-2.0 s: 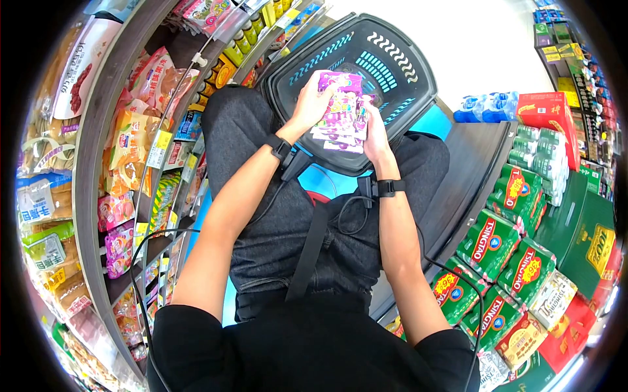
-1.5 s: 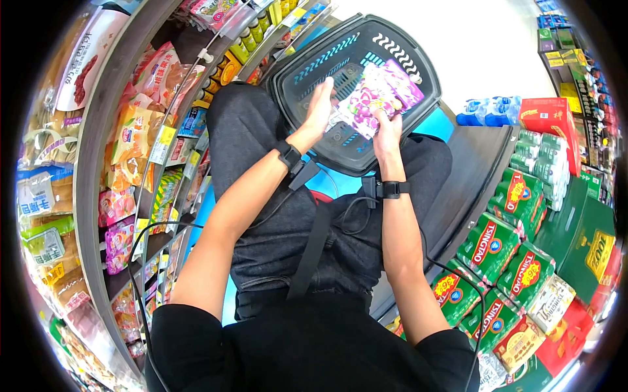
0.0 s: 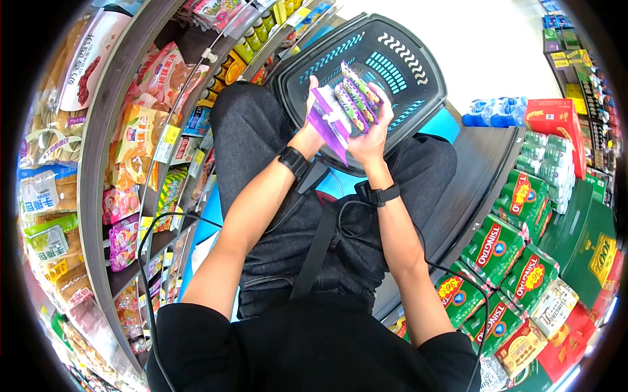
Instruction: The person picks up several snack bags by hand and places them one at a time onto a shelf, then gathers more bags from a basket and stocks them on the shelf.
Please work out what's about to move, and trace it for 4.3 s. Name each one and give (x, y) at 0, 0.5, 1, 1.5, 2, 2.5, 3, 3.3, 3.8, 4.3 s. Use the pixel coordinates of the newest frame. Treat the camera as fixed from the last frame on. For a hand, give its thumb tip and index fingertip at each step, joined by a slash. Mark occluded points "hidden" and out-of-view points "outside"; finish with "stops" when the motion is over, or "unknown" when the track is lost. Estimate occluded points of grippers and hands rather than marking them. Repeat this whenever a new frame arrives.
bunch of purple grape candy bags: (346, 108) (350, 106) (350, 108) (350, 106) (346, 104) (345, 107) (374, 96) (377, 98) stops
left hand: (308, 75)/(357, 83) (312, 79)/(355, 86) (314, 78)/(357, 87) (316, 77)/(355, 85) (312, 80)/(351, 84) (318, 82)/(351, 87) (351, 88)/(352, 83) (358, 102)/(357, 82) (358, 105)/(362, 88) (328, 87)/(343, 92)
right hand: (328, 125)/(376, 91) (335, 121)/(383, 92) (335, 121)/(372, 94) (338, 119)/(373, 95) (335, 121)/(374, 90) (332, 120)/(368, 94) (359, 109)/(370, 96) (367, 107)/(376, 96) (366, 109)/(376, 98) (375, 106)/(371, 95)

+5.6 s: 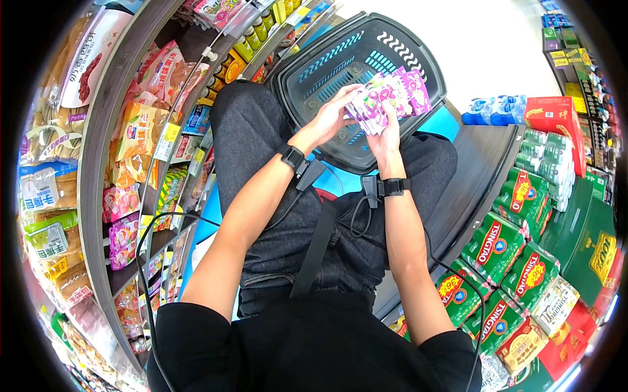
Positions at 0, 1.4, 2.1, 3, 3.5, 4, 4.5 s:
bunch of purple grape candy bags: (388, 100) (398, 100) (398, 97) (398, 97) (428, 68) (447, 63) (438, 67)
single purple grape candy bag: hidden hidden hidden (346, 102) (342, 113) (342, 107) (339, 116)
left hand: (353, 89)/(364, 88) (366, 115)/(365, 97) (359, 107)/(362, 97) (358, 108)/(361, 94) (346, 101)/(348, 96) (340, 114)/(335, 111) (334, 117)/(329, 105)
right hand: (388, 102)/(377, 91) (409, 105)/(393, 87) (395, 104)/(388, 90) (390, 106)/(389, 91) (424, 70)/(421, 62) (443, 63)/(442, 59) (437, 66)/(436, 67)

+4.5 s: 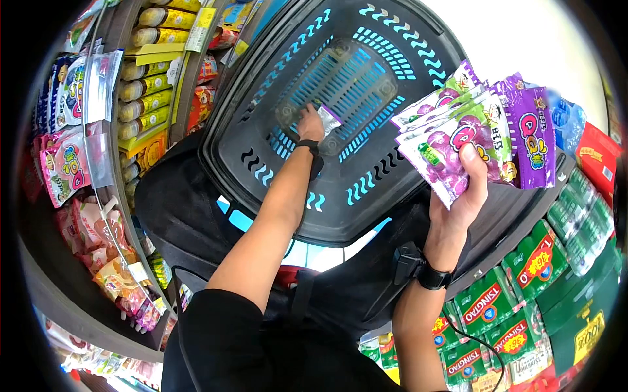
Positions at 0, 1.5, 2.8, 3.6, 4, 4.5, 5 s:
bunch of purple grape candy bags: (473, 135) (304, 263) (309, 232) (284, 212) (297, 208) (303, 225) (304, 226)
single purple grape candy bag: (325, 120) (246, 272) hidden hidden hidden hidden hidden
left hand: (318, 125)/(309, 108) (247, 277)/(274, 262) (280, 247)/(274, 213) (248, 223)/(217, 200) (274, 252)/(252, 210) (289, 246)/(251, 199) (291, 247)/(270, 203)
right hand: (469, 149)/(469, 121) (318, 271)/(300, 229) (310, 252)/(300, 221) (323, 228)/(320, 201) (333, 207)/(336, 183) (358, 233)/(306, 204) (296, 255)/(298, 218)

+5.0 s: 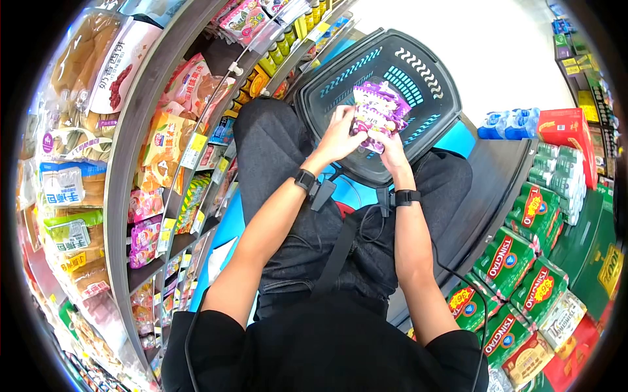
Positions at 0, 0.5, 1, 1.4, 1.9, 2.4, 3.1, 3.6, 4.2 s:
bunch of purple grape candy bags: (379, 114) (380, 114) (277, 100) (238, 129) (236, 133) (249, 122) (213, 55) (197, 47) (195, 54)
left hand: (365, 134)/(358, 105) (371, 136)/(354, 93) (282, 149)/(252, 97) (258, 175)/(208, 129) (261, 171)/(215, 122) (253, 153)/(204, 95) (213, 75)/(201, 57) (194, 54)/(196, 48) (212, 75)/(187, 74)
right hand: (372, 132)/(373, 115) (373, 131)/(374, 115) (274, 147)/(288, 94) (243, 170)/(258, 114) (244, 169)/(249, 118) (248, 138)/(250, 102) (213, 74)/(221, 33) (202, 53)/(208, 26) (204, 52)/(208, 28)

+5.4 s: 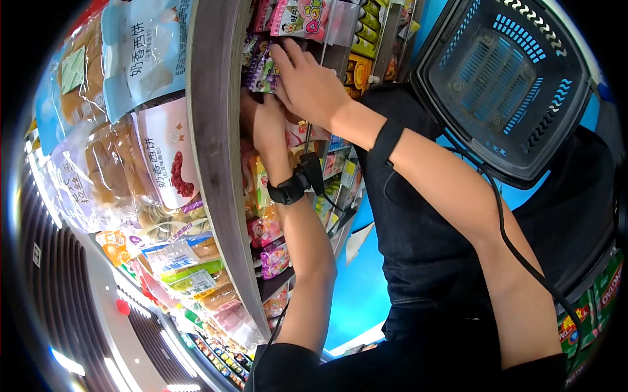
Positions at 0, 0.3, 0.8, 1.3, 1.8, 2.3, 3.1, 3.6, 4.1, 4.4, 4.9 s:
bunch of purple grape candy bags: (262, 67) (264, 62) (266, 59) (267, 60) (272, 59) (267, 57) (290, 55) (289, 56) (287, 58) stops
left hand: (267, 90)/(255, 87) (276, 87)/(270, 90) (257, 79)/(242, 83) (269, 84)/(245, 74) (282, 84)/(242, 82) (260, 78)/(246, 77) (276, 47)/(270, 53) (274, 51)/(265, 57) (274, 30)/(266, 15) (282, 40)/(269, 28) (301, 110)/(274, 99)
right hand: (281, 84)/(279, 50) (289, 89)/(288, 69) (295, 78)/(287, 60) (299, 82)/(296, 69) (305, 81)/(303, 75) (302, 76)/(289, 52) (306, 85)/(302, 70) (310, 96)/(304, 78) (300, 28)/outside (307, 24)/outside (359, 78)/(362, 68)

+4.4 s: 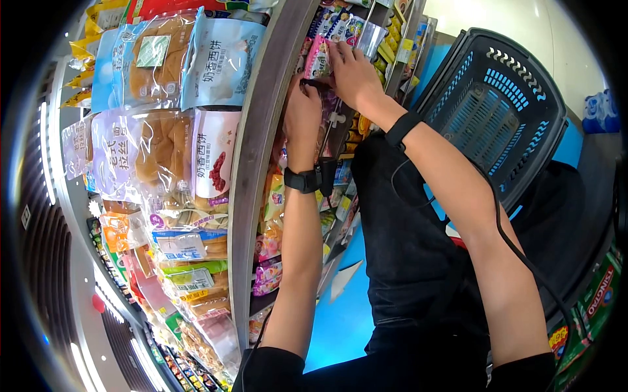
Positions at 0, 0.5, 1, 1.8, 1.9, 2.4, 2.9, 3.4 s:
left hand: (311, 85)/(302, 73) (317, 143)/(297, 131) (319, 145)/(285, 140) (266, 143)/(253, 139) (265, 144)/(253, 142) (308, 164)/(308, 154) (318, 204)/(309, 196) (297, 208)/(288, 211)
right hand: (330, 75)/(335, 46) (364, 124)/(367, 116) (358, 181)/(360, 176) (324, 173)/(328, 163) (326, 165)/(330, 161) (326, 169)/(323, 160) (325, 173)/(323, 170) (317, 193)/(311, 192)

